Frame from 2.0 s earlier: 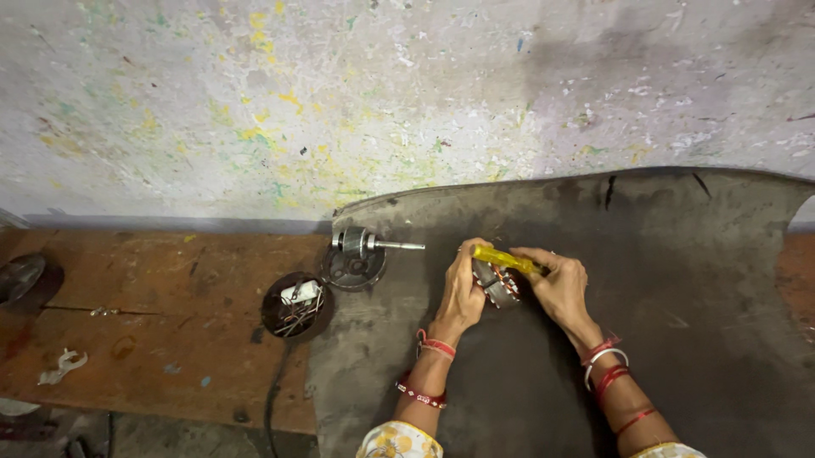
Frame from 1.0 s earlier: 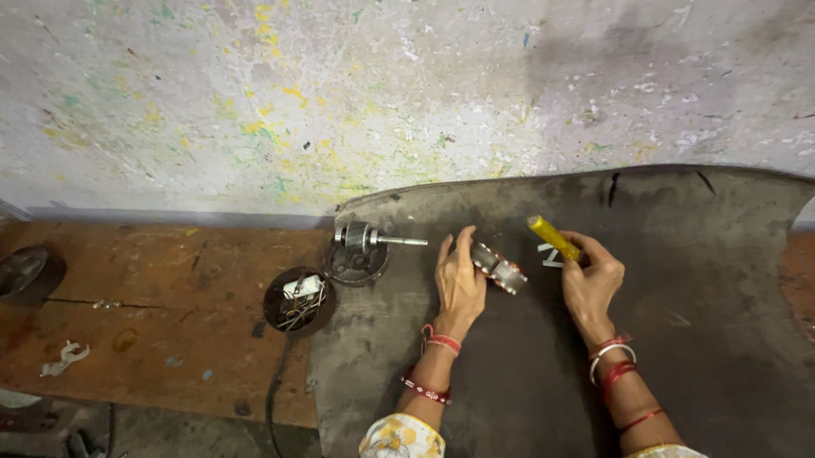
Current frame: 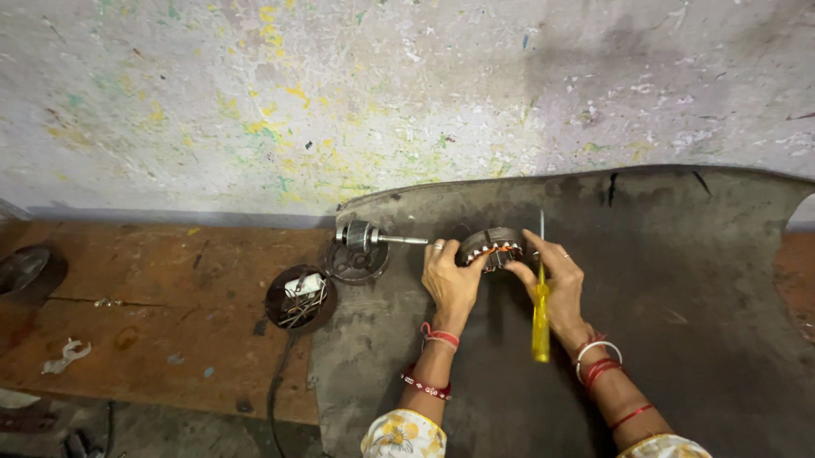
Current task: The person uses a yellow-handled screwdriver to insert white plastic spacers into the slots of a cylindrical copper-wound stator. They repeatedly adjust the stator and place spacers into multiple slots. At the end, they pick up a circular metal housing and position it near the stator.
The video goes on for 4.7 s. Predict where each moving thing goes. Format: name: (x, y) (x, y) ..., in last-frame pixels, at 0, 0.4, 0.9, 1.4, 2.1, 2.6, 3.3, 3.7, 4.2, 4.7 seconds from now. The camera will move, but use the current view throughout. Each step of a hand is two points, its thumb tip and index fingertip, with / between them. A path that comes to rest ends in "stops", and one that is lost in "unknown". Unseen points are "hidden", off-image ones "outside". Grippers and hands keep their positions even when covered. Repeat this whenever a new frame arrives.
yellow-handled screwdriver: (541, 299) (558, 288) (551, 287) (557, 285) (605, 313) (540, 319) (538, 324) (540, 318) (532, 325) (532, 326)
left hand: (485, 251)/(462, 252) (495, 261)/(480, 235) (484, 255)/(470, 222) stops
right hand: (509, 263)/(528, 232) (534, 247)/(544, 233) (535, 248)/(543, 229) (546, 244)/(549, 228) (584, 252)/(564, 234) (508, 281)/(519, 284) (507, 285)/(520, 287) stops

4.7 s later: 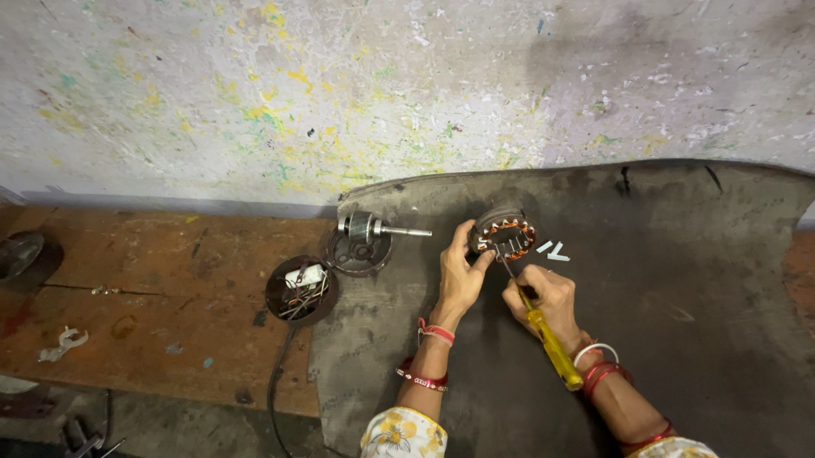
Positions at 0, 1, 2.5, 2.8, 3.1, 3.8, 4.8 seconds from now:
yellow-handled screwdriver: (537, 321) (537, 317) (536, 315) (555, 317) (594, 307) (531, 307) (521, 285)
left hand: (492, 252)/(476, 220) (491, 252)/(478, 220) (491, 252)/(478, 220) (492, 252)/(478, 220) (486, 252)/(479, 214) (499, 255)/(489, 241) (489, 241)/(483, 227)
right hand: (512, 281)/(527, 287) (513, 277)/(526, 281) (510, 277)/(525, 283) (520, 275)/(528, 280) (577, 260)/(580, 245) (509, 263)/(526, 234) (521, 262)/(521, 253)

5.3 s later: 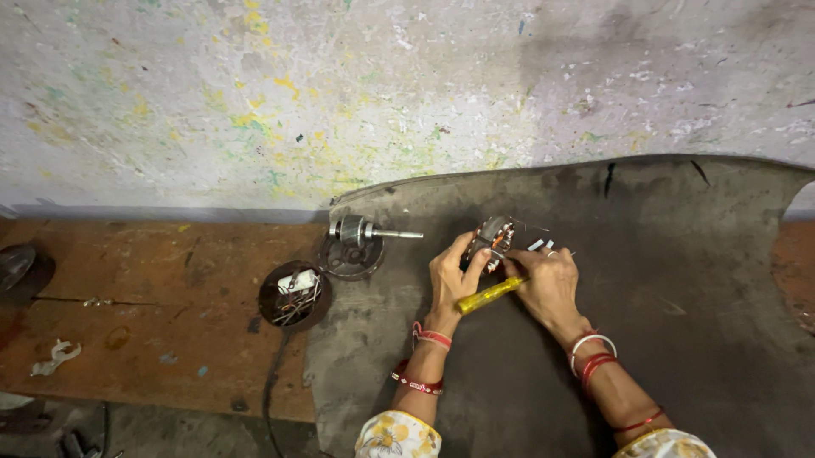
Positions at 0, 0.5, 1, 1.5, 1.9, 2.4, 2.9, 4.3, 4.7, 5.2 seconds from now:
yellow-handled screwdriver: (509, 285) (515, 287) (562, 252) (617, 300) (555, 301) (548, 297) (548, 315) (538, 319) (585, 314) (565, 303)
left hand: (486, 248)/(478, 231) (484, 247)/(477, 230) (491, 251)/(477, 231) (480, 247)/(468, 231) (475, 244)/(470, 225) (495, 258)/(485, 221) (480, 252)/(472, 220) (479, 250)/(463, 222) (481, 250)/(469, 221) (505, 267)/(490, 245)
right hand: (507, 264)/(509, 256) (518, 271)/(519, 268) (566, 237)/(573, 228) (601, 249)/(592, 256) (525, 260)/(529, 263) (522, 257)/(530, 257) (512, 282)/(522, 288) (506, 288)/(520, 290) (548, 272)/(550, 280) (526, 254)/(526, 252)

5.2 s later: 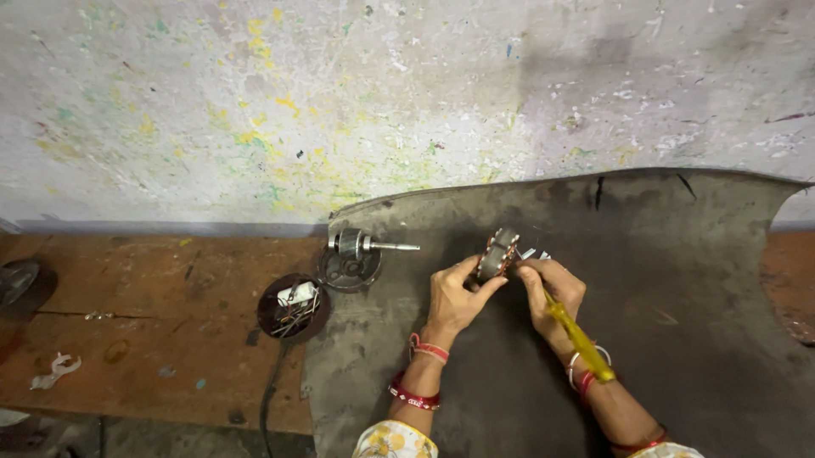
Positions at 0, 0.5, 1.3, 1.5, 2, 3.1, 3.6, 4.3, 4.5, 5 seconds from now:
yellow-handled screwdriver: (562, 316) (556, 314) (569, 299) (573, 298) (587, 303) (503, 315) (494, 310) (595, 320) (578, 330) (531, 338)
copper-wound stator: (498, 256) (505, 259) (501, 257) (501, 257) (474, 248) (491, 257) stops
left hand: (503, 279)/(488, 257) (488, 274)/(488, 264) (487, 271)/(452, 226) (483, 260)/(476, 231) (462, 248)/(445, 234) (479, 275)/(470, 236) (480, 276)/(470, 239) (478, 268)/(468, 241) stops
right hand: (523, 266)/(523, 264) (513, 271)/(522, 264) (533, 255)/(536, 247) (536, 254)/(537, 247) (560, 249)/(552, 249) (506, 298)/(493, 275) (504, 296)/(493, 278) (567, 277)/(567, 274) (545, 284)/(542, 290) (504, 302)/(516, 299)

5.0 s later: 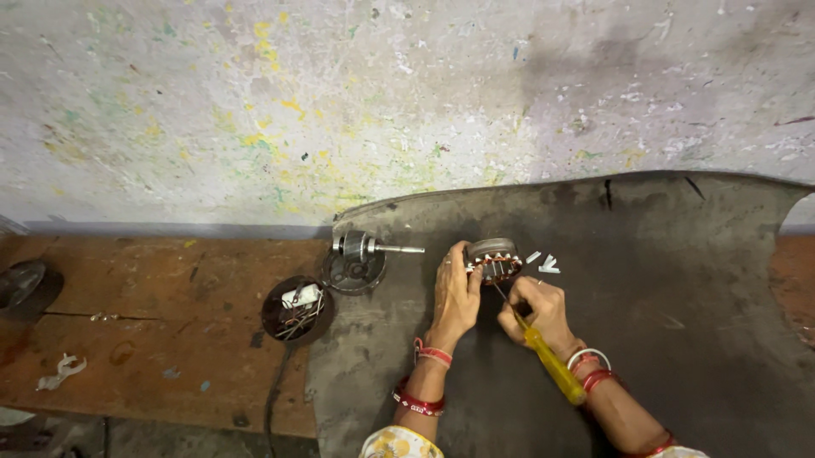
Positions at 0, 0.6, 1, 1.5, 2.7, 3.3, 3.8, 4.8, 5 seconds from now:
yellow-handled screwdriver: (535, 340) (526, 342) (517, 342) (604, 326) (560, 312) (528, 312) (523, 316) (627, 313) (636, 302)
left hand: (477, 267)/(467, 243) (478, 267)/(466, 243) (477, 267)/(465, 243) (476, 267)/(466, 241) (504, 276)/(491, 256) (501, 274)/(489, 255) (503, 274)/(490, 259) (501, 274)/(481, 272) (495, 271)/(477, 249)
right hand: (507, 304)/(519, 301) (499, 309)/(514, 307) (492, 308)/(506, 309) (581, 271)/(570, 274) (541, 256)/(529, 256) (514, 280)/(514, 266) (506, 283)/(509, 270) (604, 251)/(590, 239) (614, 254)/(609, 252)

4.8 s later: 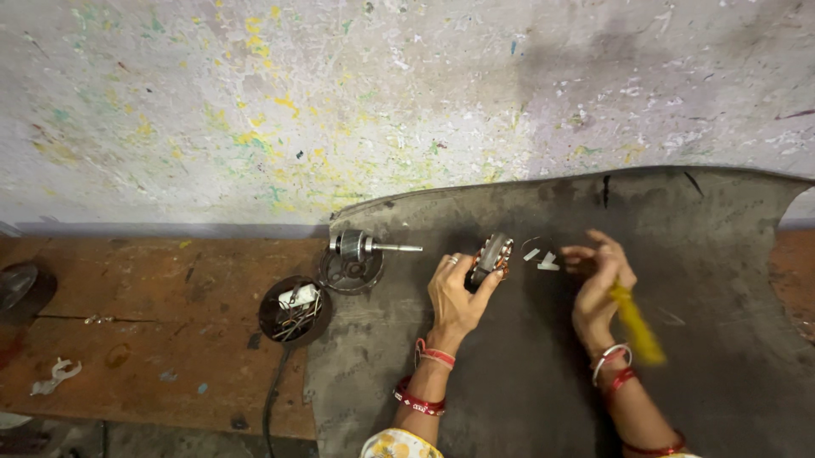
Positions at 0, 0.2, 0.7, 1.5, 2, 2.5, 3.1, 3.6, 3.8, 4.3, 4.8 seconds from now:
yellow-handled screwdriver: (627, 309) (636, 298) (595, 299) (540, 338) (535, 338) (529, 336) (531, 339) (531, 326) (557, 321) (555, 339) (633, 290)
left hand: (499, 272)/(479, 270) (493, 269)/(475, 246) (474, 260)/(471, 237) (474, 256)/(470, 246) (473, 256)/(468, 246) (488, 267)/(468, 245) (485, 264)/(469, 244) (483, 264)/(468, 244) (485, 264)/(472, 244) (480, 263)/(467, 246) (478, 256)/(467, 246)
right hand: (603, 247)/(589, 234) (613, 249)/(608, 248) (571, 251)/(575, 247) (502, 302)/(518, 303) (501, 301)/(516, 305) (497, 303)/(512, 304) (498, 304)/(515, 307) (496, 293)/(507, 299) (518, 276)/(524, 282) (520, 296)/(530, 302) (601, 242)/(590, 243)

